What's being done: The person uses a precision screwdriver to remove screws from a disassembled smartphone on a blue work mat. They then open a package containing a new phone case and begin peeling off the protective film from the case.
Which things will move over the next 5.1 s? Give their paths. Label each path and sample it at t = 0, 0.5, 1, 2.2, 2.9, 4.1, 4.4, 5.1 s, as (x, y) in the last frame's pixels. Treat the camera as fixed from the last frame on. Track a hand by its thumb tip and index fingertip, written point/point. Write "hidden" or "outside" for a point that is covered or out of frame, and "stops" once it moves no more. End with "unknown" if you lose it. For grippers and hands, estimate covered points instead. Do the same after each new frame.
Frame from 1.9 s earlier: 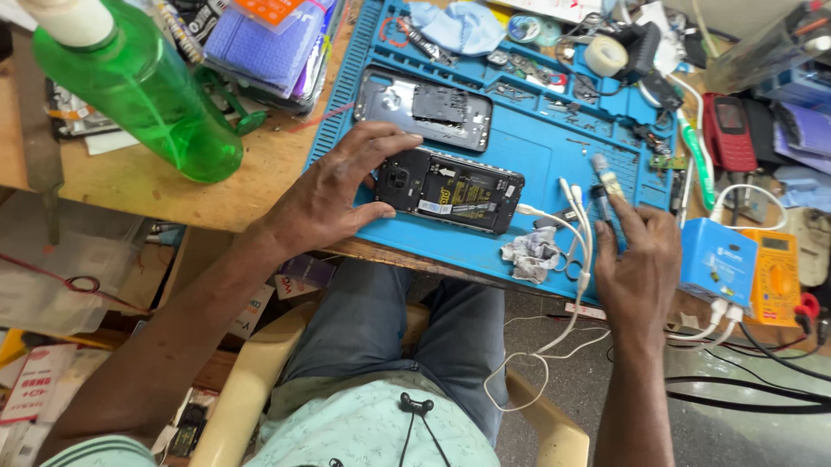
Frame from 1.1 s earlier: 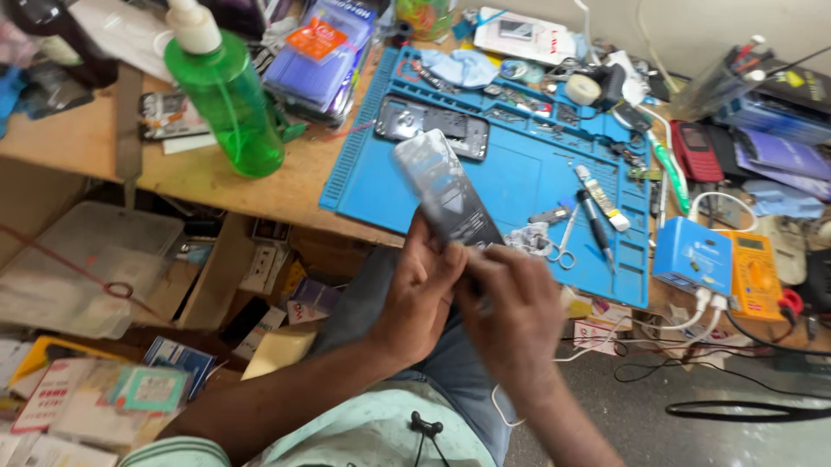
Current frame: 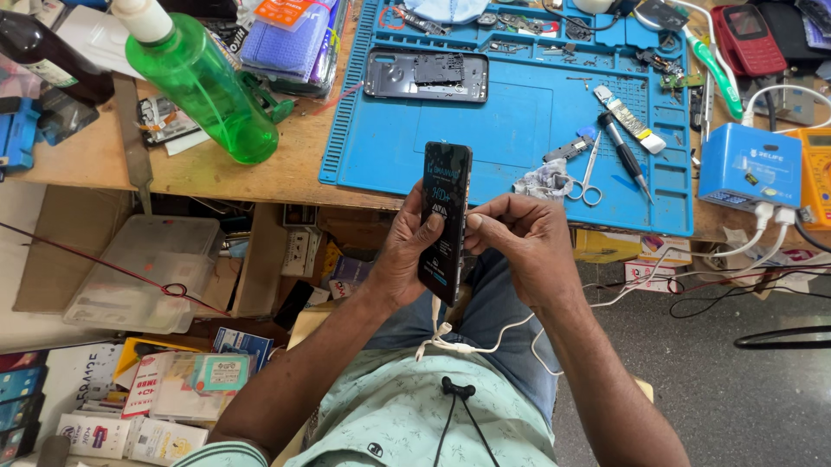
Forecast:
black smartphone with exposed battery: (444, 223) (450, 223) (449, 223) (458, 221) (449, 188) (306, 99) (439, 229) (492, 130)
white multi-head charging cable: (461, 346) (454, 342) (451, 341) (456, 341) (457, 319) (522, 346) (577, 297) (577, 297)
left hand: (436, 219)/(445, 176) (446, 226)/(450, 179) (446, 221)/(445, 174) (454, 221)/(454, 176) (418, 177)/(431, 145) (258, 114)/(341, 85) (426, 218)/(467, 201) (344, 124)/(337, 72)
right hand: (474, 220)/(471, 219) (483, 227)/(480, 227) (482, 224)/(479, 225) (490, 226)/(488, 225) (489, 223)/(476, 210) (522, 293)/(513, 295) (592, 265)/(598, 241) (529, 160)/(503, 121)

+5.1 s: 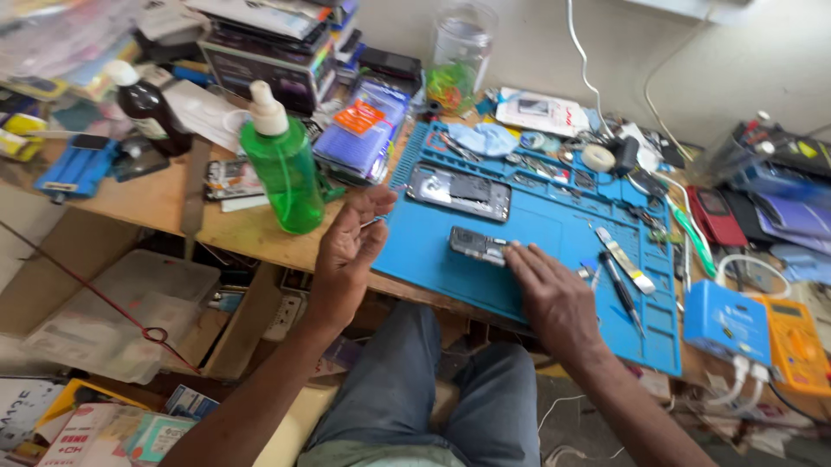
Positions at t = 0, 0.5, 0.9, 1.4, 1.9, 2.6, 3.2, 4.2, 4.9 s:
black smartphone with exposed battery: (500, 252) (499, 247) (483, 264) stops
blue screen package with orange sticker: (361, 125) (393, 107) (403, 81) (496, 127) (416, 163) (350, 145) stops
bundle of packaged cases with green case: (353, 175) (353, 175) (353, 175) (390, 142) (416, 88) (410, 194) (386, 240) (364, 265) (346, 269)
purple phone back cover: hidden hidden (388, 140) (389, 125) (407, 75) (410, 180) (385, 220) (361, 231) (342, 256)
clear plastic sleeve: hidden hidden hidden (387, 125) (408, 77) (415, 178) (393, 215) (368, 226) (358, 249)
left hand: (389, 231)/(390, 193) (408, 128)/(383, 74) (419, 96)/(399, 58) (410, 158)/(373, 106) (424, 116)/(364, 45) (408, 221)/(384, 147) (392, 243)/(375, 193) (335, 257)/(381, 232) (358, 280)/(317, 257)
right hand: (527, 279)/(508, 245) (522, 288)/(496, 245) (447, 178)/(445, 162) (509, 135)/(500, 122) (413, 145)/(409, 133) (407, 210)/(416, 209) (426, 183)/(427, 199) (393, 242)/(404, 195) (372, 254)/(375, 221)

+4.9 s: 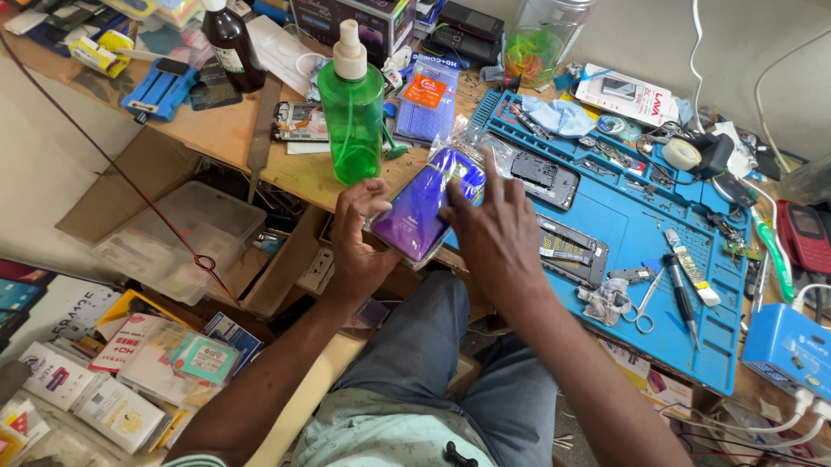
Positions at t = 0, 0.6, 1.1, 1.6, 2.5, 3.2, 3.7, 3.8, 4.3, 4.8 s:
bundle of packaged cases with green case: (435, 218) (445, 216) (450, 219) (445, 229) (435, 219) (449, 202) (480, 186) (497, 157) (431, 89) (431, 89)
purple phone back cover: (428, 205) (439, 208) (446, 209) (434, 222) (371, 213) (396, 180) (421, 205) (399, 210) (427, 187) (471, 236)
clear plastic sleeve: (428, 205) (440, 208) (445, 208) (436, 219) (376, 214) (400, 183) (428, 210) (407, 215) (436, 190) (468, 240)
left hand: (421, 237)/(388, 204) (415, 224)/(366, 174) (419, 226)/(401, 196) (418, 236)/(421, 224) (351, 239)/(339, 242) (383, 220)/(375, 216) (399, 252)/(392, 255) (381, 252)/(373, 257) (390, 275)/(412, 250) (428, 217)/(491, 216)
right hand: (442, 213)/(451, 179) (426, 268)/(416, 228) (424, 283)/(426, 240) (460, 178)/(472, 177) (470, 178)/(471, 169) (450, 224)/(479, 183) (482, 212)/(511, 183) (505, 192)/(525, 162) (490, 138)/(469, 152) (491, 271)/(494, 242)

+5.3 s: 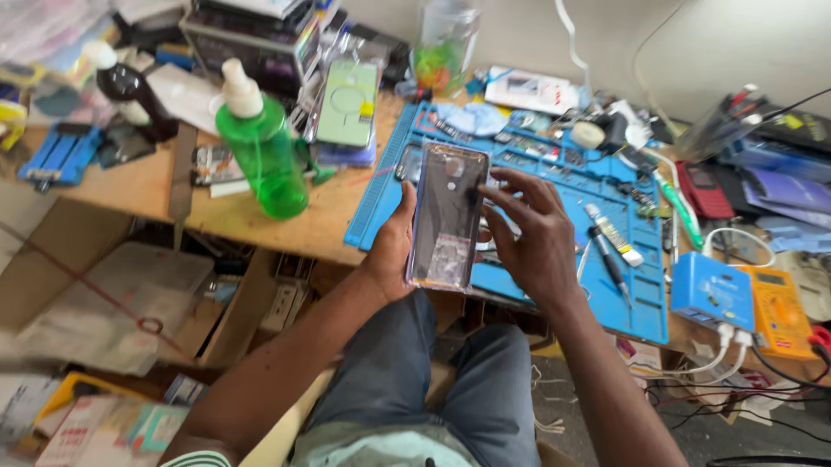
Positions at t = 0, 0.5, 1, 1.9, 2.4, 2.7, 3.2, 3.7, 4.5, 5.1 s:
purple phone back cover: (447, 217) (499, 94) (478, 101) (487, 113) (497, 145) (489, 162) (496, 156) (491, 146) (484, 153) (509, 158)
clear plastic sleeve: (447, 217) (500, 93) (478, 99) (487, 111) (497, 142) (487, 159) (492, 150) (487, 141) (489, 148) (508, 156)
small clear zip bag: (449, 257) (502, 131) (490, 135) (502, 139) (500, 175) (490, 187) hidden hidden hidden (482, 173)
left hand: (404, 183)/(464, 188) (474, 60)/(519, 72) (476, 101)/(487, 89) (456, 86)/(458, 66) (484, 130)/(493, 100) (486, 137)/(503, 119) (497, 140)/(505, 102) (478, 132)/(500, 75) (486, 136)/(498, 114) (482, 143)/(485, 127)
right hand: (489, 210)/(482, 188) (524, 137)/(525, 127) (514, 159)/(519, 146) (534, 146)/(536, 132) (516, 120)/(512, 101) (497, 121)/(487, 102) (494, 103)/(495, 98) (540, 76)/(544, 86) (550, 112)/(552, 118) (564, 140)/(560, 140)

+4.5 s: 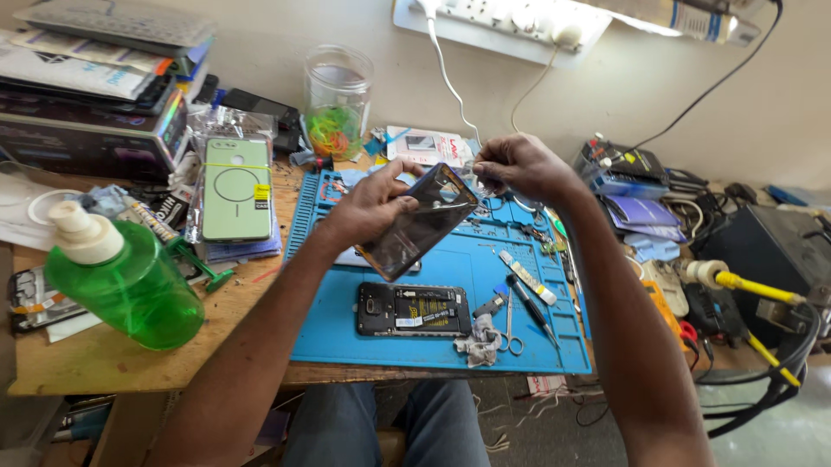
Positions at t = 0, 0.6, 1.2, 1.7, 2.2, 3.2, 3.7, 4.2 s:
purple phone back cover: (418, 222) (452, 220) (469, 211) (456, 224) (460, 213) stops
clear plastic sleeve: (423, 218) (443, 219) (459, 210) (441, 223) (434, 213) (348, 196) stops
small clear zip bag: hidden (419, 239) (431, 224) (419, 238) (416, 226) (426, 215) stops
left hand: (417, 205)/(422, 179) (413, 210)/(410, 192) (392, 194)/(394, 197) (400, 192)/(398, 196) (392, 184)/(387, 194) (411, 197)/(423, 194) (407, 198)/(423, 197) (405, 199)/(419, 200)
right hand: (472, 168)/(474, 172) (491, 191)/(486, 189) (509, 194)/(498, 198) (496, 201)/(486, 205) (498, 196)/(485, 203) (496, 199)/(506, 178) (441, 226)/(442, 208) (436, 233)/(439, 216)

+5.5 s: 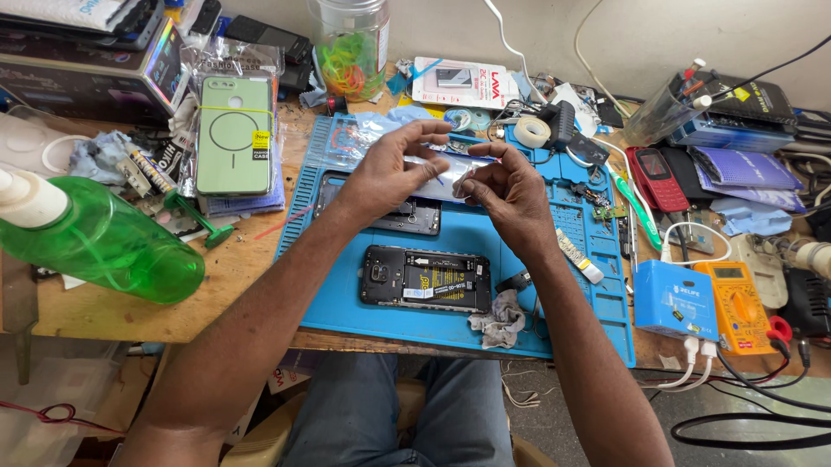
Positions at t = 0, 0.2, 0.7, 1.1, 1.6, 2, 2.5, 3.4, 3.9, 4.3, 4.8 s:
purple phone back cover: (448, 178) (448, 178) (448, 178) (448, 178) (448, 178) (448, 178) (448, 178) (443, 173) (460, 168) (465, 103) (426, 173)
small clear zip bag: (449, 176) (448, 177) (463, 166) (460, 180) (464, 179) (462, 174) (454, 162) (388, 163) (426, 183) (418, 216) (418, 216)
left hand: (444, 168)/(445, 138) (442, 166)/(446, 146) (448, 163)/(440, 149) (459, 172)/(455, 169) (458, 176)/(449, 174) (457, 162)/(447, 159) (444, 150)/(432, 156) (399, 164)/(394, 138) (431, 184)/(438, 142) (434, 128)/(438, 104) (376, 105)/(416, 95)
right hand: (464, 183)/(470, 154) (463, 186)/(473, 157) (474, 176)/(476, 174) (456, 181)/(463, 177) (473, 174)/(481, 175) (472, 173)/(468, 163) (473, 170)/(460, 169) (467, 223)/(457, 212) (527, 156)/(528, 141) (497, 170)/(500, 154) (464, 206)/(458, 195)

